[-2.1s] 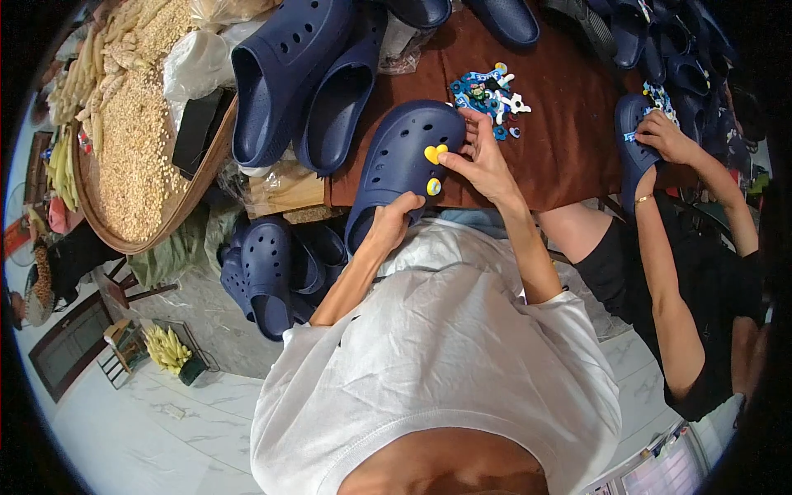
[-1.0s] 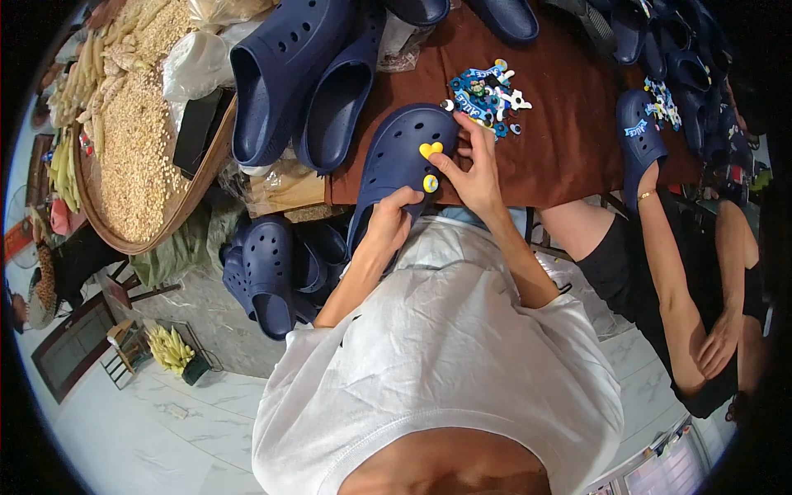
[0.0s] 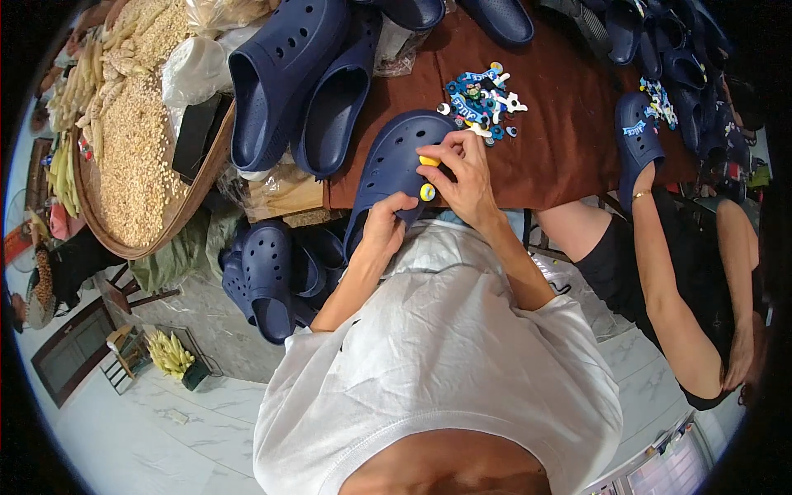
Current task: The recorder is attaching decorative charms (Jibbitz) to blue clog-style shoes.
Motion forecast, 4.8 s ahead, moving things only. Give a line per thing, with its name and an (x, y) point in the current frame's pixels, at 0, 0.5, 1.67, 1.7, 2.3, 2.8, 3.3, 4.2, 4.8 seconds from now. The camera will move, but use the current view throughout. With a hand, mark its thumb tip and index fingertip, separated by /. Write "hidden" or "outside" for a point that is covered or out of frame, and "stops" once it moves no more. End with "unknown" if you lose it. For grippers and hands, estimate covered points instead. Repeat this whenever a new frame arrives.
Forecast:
yellow heart charm: (428, 160) (461, 154) (462, 138) stops
blue Alice banner charm: (465, 109) (465, 109) (463, 108) (463, 108) (441, 134) (430, 148) stops
left hand: (411, 200)/(410, 185) (403, 192)/(408, 175) (409, 182)/(412, 173) (410, 182)/(412, 173) (410, 184)/(411, 182) stops
right hand: (422, 171)/(424, 150) (441, 156)/(450, 151) (472, 118)/(480, 106) (471, 119)/(479, 106) (447, 145)/(451, 135) (435, 150)/(438, 154) (433, 150)/(440, 148) (424, 151)/(435, 129) (431, 161)/(439, 153)

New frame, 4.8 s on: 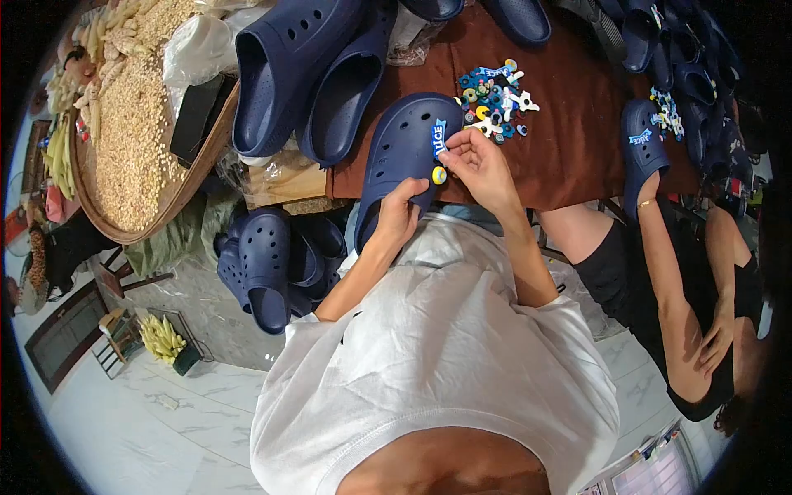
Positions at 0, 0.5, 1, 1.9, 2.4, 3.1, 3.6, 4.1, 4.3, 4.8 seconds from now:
navy clog with round yellow charm: (403, 160) (403, 159) (403, 160) (401, 158) (402, 158) (402, 169) (396, 180) (390, 183) (390, 184) (392, 189)
blue Alice banner charm: (439, 139) (441, 141) (444, 141) (438, 141) (439, 142) (452, 159) (456, 174) (453, 185) (452, 187) (443, 191)
small pink candy charm: hidden hidden hidden hidden (506, 132) (456, 124) (451, 137) (452, 150) (450, 151) (438, 157)
left hand: (422, 179)/(420, 181) (425, 183)/(420, 187) (426, 186)/(423, 180) (418, 177)/(420, 177) (411, 175)/(421, 162) (418, 195)/(419, 192) (429, 206)/(428, 204) (423, 225)/(421, 208) (419, 225)/(417, 209) (401, 208)/(403, 199)
right hand: (440, 155)/(448, 147) (439, 155)/(447, 156) (433, 160)/(445, 159) (437, 158)/(451, 123) (495, 143)/(503, 134) (464, 135)/(465, 127) (459, 139)/(462, 128) (455, 154)/(455, 121) (453, 157)/(455, 121) (461, 157)/(461, 139)

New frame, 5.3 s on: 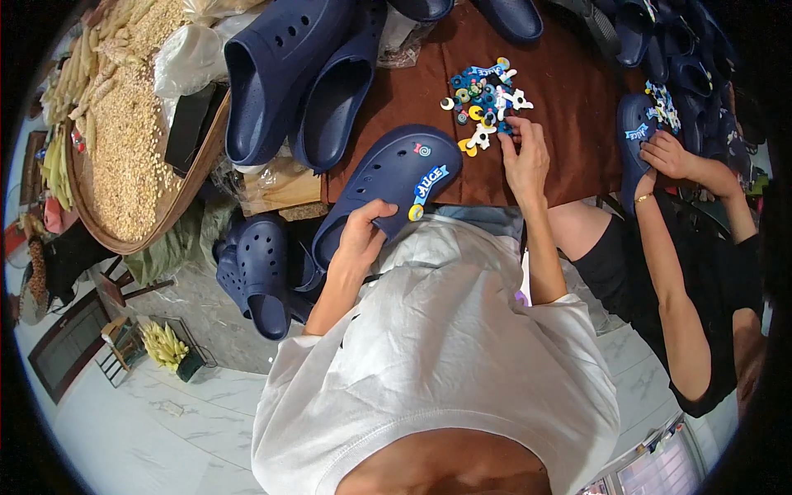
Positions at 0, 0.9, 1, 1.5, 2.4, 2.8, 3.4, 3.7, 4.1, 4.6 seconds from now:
navy clog with round yellow charm: (386, 189) (377, 187) (377, 188) (375, 186) (376, 203) (381, 194) (388, 188) (391, 183) (384, 182) (383, 180)
blue Alice banner charm: (431, 183) (438, 193) (438, 193) (444, 190) (433, 213) (438, 204) (445, 199) (448, 197) hidden hidden
small pink candy charm: (422, 150) hidden hidden hidden hidden (441, 172) (449, 168) (453, 164) hidden hidden
blue flower charm: (505, 127) (424, 150) (423, 151) (428, 154) (415, 177) (421, 168) (429, 164) (432, 160) hidden hidden
white rabbit charm: (480, 136) (480, 136) (480, 136) (480, 136) (480, 136) (480, 136) (471, 142) (482, 134) (390, 175) (386, 177)
left hand: (388, 205)/(392, 197) (418, 211)/(417, 196) (417, 212)/(416, 196) (419, 218)/(413, 187) (400, 225)/(393, 197) (400, 216)/(394, 187) (408, 198)/(395, 178) (404, 189)/(397, 175) (392, 172)/(410, 169) (423, 178)/(421, 164)
right hand: (504, 135)/(509, 123) (435, 146)/(431, 137) (436, 146)/(432, 136) (433, 155)/(435, 124) (421, 175)/(422, 141) (470, 146)/(465, 129) (485, 148)/(475, 124) (489, 141)/(484, 119) (427, 172)/(416, 150) (433, 176)/(420, 153)

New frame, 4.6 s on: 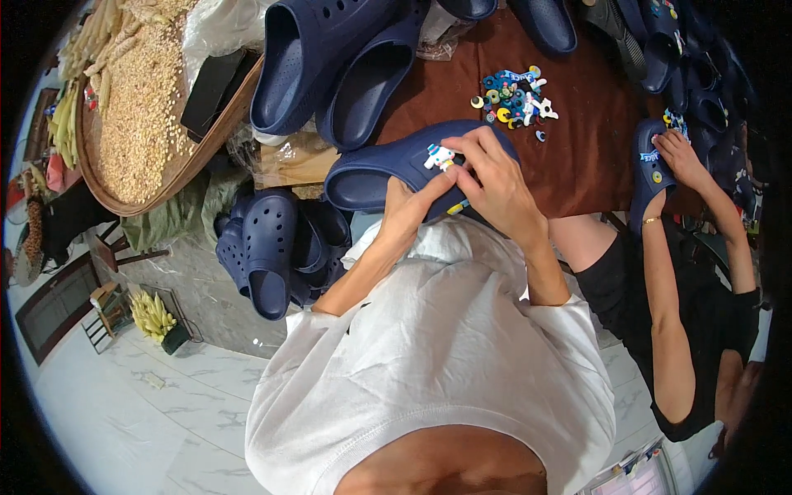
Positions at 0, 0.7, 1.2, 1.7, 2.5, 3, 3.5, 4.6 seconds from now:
navy clog with round yellow charm: (408, 168) (411, 169) (413, 170) (416, 171) (411, 167) (416, 137) (411, 139) outside
blue Alice banner charm: hidden (469, 202) (479, 200) (471, 208) (465, 203) (471, 126) (462, 121) outside
small pink candy charm: hidden hidden hidden hidden hidden (459, 94) (449, 90) outside
blue flower charm: hidden hidden hidden hidden hidden (439, 95) (431, 94) outside
white rabbit charm: (441, 157) (446, 162) (457, 160) (440, 168) (437, 157) (407, 119) (399, 118) outside
navy clog with charms: (544, 22) (544, 22) (544, 22) (544, 22) (544, 22) (544, 22) outside hidden
left hand: (449, 171)/(447, 157) (444, 178)/(442, 157) (441, 183)/(442, 161) (444, 173)/(438, 158) (428, 154)/(427, 149) (409, 144)/(412, 133) (428, 155)/(426, 142) (468, 125)/(475, 98)
right hand: (460, 170)/(450, 146) (461, 161)/(456, 151) (470, 160)/(464, 150) (459, 169)/(452, 157) (450, 161)/(447, 149) (524, 118)/(524, 108) (526, 49)/(532, 40) (551, 57)/(557, 40)

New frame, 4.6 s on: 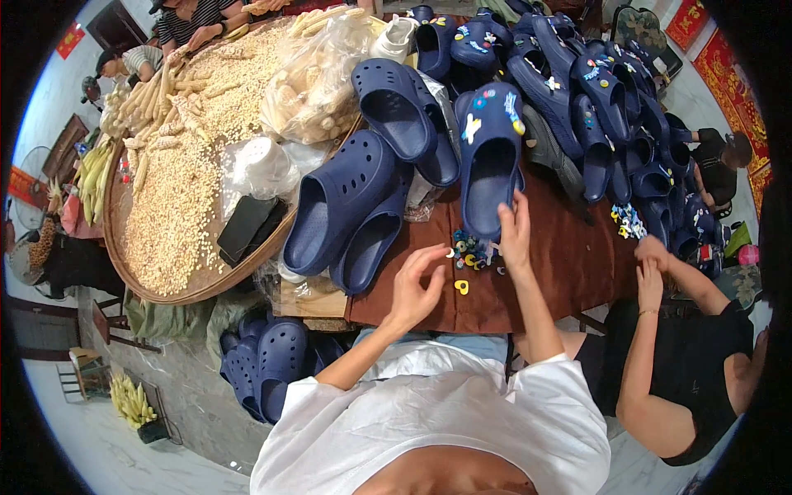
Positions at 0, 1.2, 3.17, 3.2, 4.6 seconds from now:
navy clog with round yellow charm: (491, 155) (473, 160) (473, 160) (473, 160) hidden
yellow heart charm: (462, 287) (462, 287) (463, 271) (461, 271) (427, 284)
blue Alice banner charm: (511, 106) (477, 84) hidden hidden hidden
white rabbit charm: (471, 127) (454, 99) hidden hidden hidden
plain navy clog: (394, 108) (401, 108) (419, 278) (418, 278) (411, 287)
left hand: (440, 270)/(444, 249) (414, 287)/(418, 275) (423, 268)/(432, 270) (422, 269)/(432, 270) (420, 286)/(419, 279)
right hand: (500, 205)/(506, 187) (421, 133)/(430, 134) (462, 279)/(465, 270) (460, 277)/(463, 268) (436, 300)/(435, 288)

